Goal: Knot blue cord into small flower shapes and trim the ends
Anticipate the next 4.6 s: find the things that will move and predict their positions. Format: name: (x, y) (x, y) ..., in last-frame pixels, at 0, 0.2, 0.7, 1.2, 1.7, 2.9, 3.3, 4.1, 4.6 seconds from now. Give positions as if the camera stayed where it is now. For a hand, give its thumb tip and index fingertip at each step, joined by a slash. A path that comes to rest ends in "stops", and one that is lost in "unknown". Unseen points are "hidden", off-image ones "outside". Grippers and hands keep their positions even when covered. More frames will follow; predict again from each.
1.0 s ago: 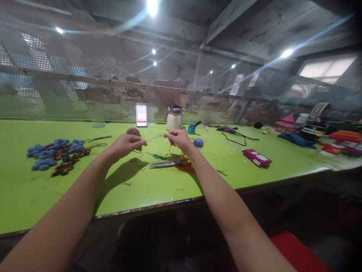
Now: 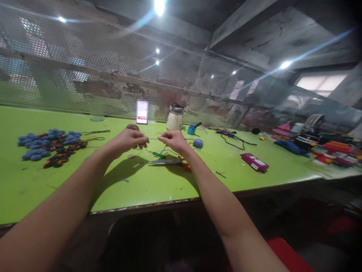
blue cord strand: (154, 139) (151, 138) (154, 131) (154, 147) (152, 142) (150, 143) (153, 146) stops
left hand: (150, 140)/(148, 145) (145, 137)/(144, 140) (143, 130)/(142, 136) (155, 144)/(152, 150) (153, 141)/(149, 148) (150, 140)/(147, 142) (153, 144)/(150, 146) (152, 143)/(149, 143) (153, 145)/(150, 147)
right hand: (158, 138)/(159, 141) (157, 140)/(158, 141) (166, 133)/(167, 136) (160, 139)/(157, 131) (151, 144)/(153, 142) (153, 146)/(154, 147) (155, 147)/(155, 148) stops

